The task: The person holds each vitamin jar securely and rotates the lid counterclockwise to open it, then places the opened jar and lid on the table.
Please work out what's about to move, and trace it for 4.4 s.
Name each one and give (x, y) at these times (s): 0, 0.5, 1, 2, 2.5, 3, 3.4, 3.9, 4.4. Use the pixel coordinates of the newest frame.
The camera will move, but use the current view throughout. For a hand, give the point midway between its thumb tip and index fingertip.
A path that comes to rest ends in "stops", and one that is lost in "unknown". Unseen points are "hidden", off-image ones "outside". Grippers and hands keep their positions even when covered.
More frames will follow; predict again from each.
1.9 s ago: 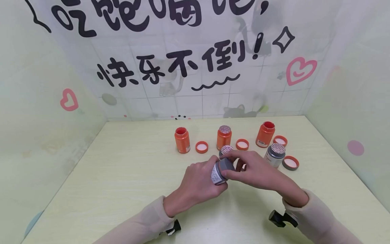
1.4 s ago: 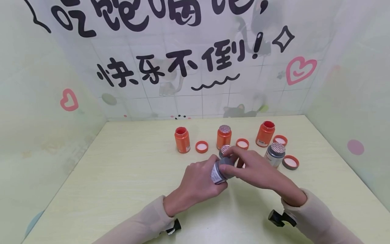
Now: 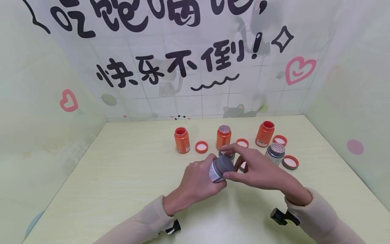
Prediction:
gray vitamin jar with white label: (214, 173) (216, 175) (216, 174) (193, 158) (182, 160) (180, 161) stops
gray jar lid with orange inner rim: (224, 165) (226, 169) (228, 168) (231, 163) (221, 155) (201, 158) (195, 166) stops
left hand: (216, 172) (216, 174) (217, 174) (198, 157) (184, 157) (181, 161) (180, 162) stops
right hand: (217, 163) (218, 167) (218, 170) (223, 164) (211, 156) (192, 161) (187, 166) (189, 172) (187, 172)

